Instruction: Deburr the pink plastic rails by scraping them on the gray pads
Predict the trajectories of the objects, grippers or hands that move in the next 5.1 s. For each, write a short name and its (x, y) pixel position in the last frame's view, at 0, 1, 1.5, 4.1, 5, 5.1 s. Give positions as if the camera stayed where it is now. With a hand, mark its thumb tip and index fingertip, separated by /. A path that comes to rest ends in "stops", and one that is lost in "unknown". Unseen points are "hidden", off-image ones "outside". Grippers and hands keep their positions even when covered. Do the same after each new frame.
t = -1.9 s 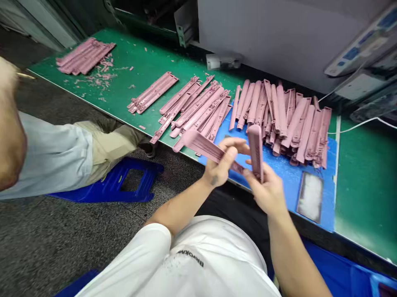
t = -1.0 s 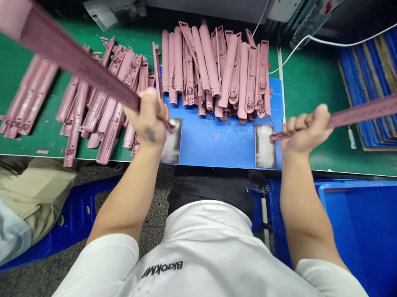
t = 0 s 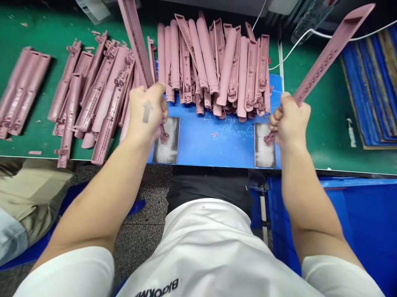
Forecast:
pink plastic rail: (141, 54) (88, 71) (96, 78) (91, 152) (95, 75) (112, 100)
pink plastic rail: (316, 73) (339, 118) (353, 111) (366, 156) (356, 104) (347, 124)
left hand: (158, 73)/(147, 84) (141, 67)/(144, 108) (146, 83)/(138, 122) (155, 129)/(149, 133) (154, 80)/(146, 120) (168, 87)/(148, 120)
right hand: (288, 78)/(293, 95) (320, 92)/(307, 125) (310, 103)/(299, 133) (292, 133)/(288, 139) (328, 92)/(309, 126) (301, 96)/(301, 128)

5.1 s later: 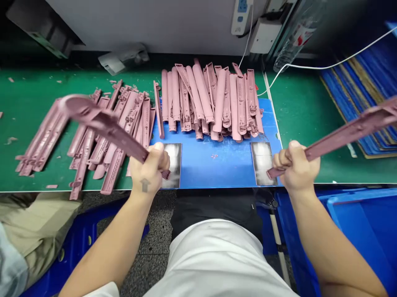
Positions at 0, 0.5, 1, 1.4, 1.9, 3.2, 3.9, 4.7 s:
pink plastic rail: (123, 139) (153, 96) (156, 95) (121, 81) hidden (116, 116) (130, 235) hidden
pink plastic rail: (332, 141) (295, 95) (308, 97) (326, 96) (340, 178) (335, 107) (305, 231) hidden
left hand: (169, 123)/(152, 149) (170, 102)/(160, 116) (167, 95)/(158, 111) (154, 103)/(152, 127) unknown
right hand: (286, 119)/(293, 144) (273, 100)/(279, 111) (284, 94)/(284, 113) (312, 103)/(295, 127) (305, 135)/(290, 153) (297, 113)/(278, 130) (288, 195)/(275, 193) (233, 83)/(226, 75)

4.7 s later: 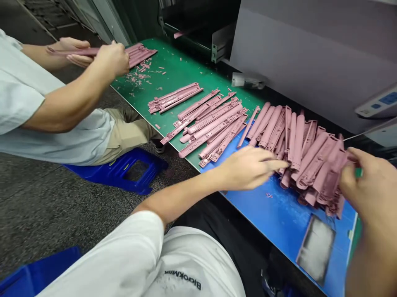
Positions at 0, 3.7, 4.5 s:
pink plastic rail: hidden (280, 165) (220, 147)
left hand: (271, 170)/(287, 166) (277, 194)/(238, 188) (235, 161)/(214, 170)
right hand: (340, 163)/(334, 152) (368, 264)/(342, 273) outside

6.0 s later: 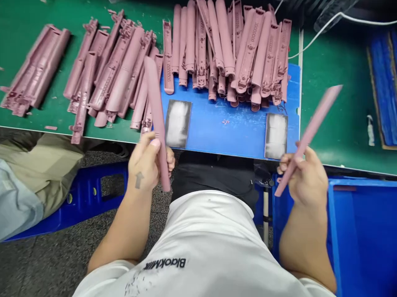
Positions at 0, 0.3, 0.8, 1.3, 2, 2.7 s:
pink plastic rail: (158, 122) (108, 93) (74, 59) (76, 92) (98, 65) (153, 35)
pink plastic rail: (308, 139) (363, 163) (361, 124) (340, 142) (371, 112) (360, 55)
left hand: (160, 138)/(164, 139) (140, 124)/(156, 114) (122, 72)/(127, 105) (125, 45)/(143, 98) (149, 55)/(146, 99) (152, 44)/(161, 82)
right hand: (292, 159)/(296, 146) (339, 159)/(323, 135) (381, 102)/(346, 127) (351, 91)/(333, 123) (357, 87)/(333, 120) (319, 84)/(321, 98)

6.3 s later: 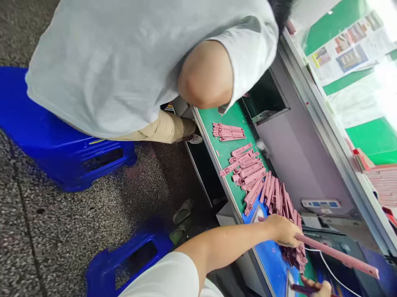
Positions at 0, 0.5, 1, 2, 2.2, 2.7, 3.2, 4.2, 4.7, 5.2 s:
pink plastic rail: (319, 246) (300, 240) (295, 209) (291, 199) (292, 196) (301, 200) (304, 204) (301, 222) (297, 242) (297, 218)
pink plastic rail: hidden hidden outside (325, 285) (331, 285) outside outside outside outside outside
left hand: (298, 245)/(295, 241) (287, 237)/(284, 236) (304, 221)/(279, 220) (287, 207)/(282, 207) (288, 207)/(281, 207) (300, 210)/(283, 210) (306, 217)/(284, 213) (314, 236)/(286, 228) (301, 245)/(278, 244) (304, 238)/(279, 235)

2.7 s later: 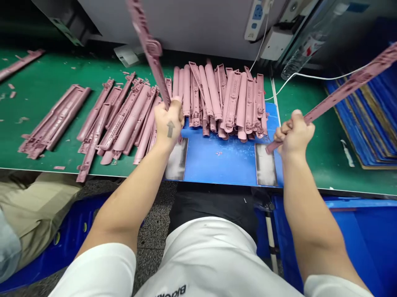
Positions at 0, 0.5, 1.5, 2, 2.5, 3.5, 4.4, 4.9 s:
pink plastic rail: (159, 76) (143, 86) (117, 142) (84, 204) (106, 148) (152, 118) (197, 85) hidden
pink plastic rail: (329, 102) (330, 122) (342, 143) (348, 199) (332, 186) (320, 128) (230, 80) hidden
left hand: (181, 86)/(171, 115) (172, 95)/(163, 125) (172, 121)/(165, 145) (159, 160)/(159, 178) (166, 141)/(160, 164) (171, 127)/(163, 147) (202, 73)/(205, 69) (121, 125)/(127, 118)
right hand: (287, 112)/(291, 125) (299, 116)/(296, 141) (294, 129)/(292, 151) (294, 164)/(290, 181) (294, 161)/(289, 178) (283, 138)/(285, 157) (218, 76)/(218, 70) (171, 116)/(179, 122)

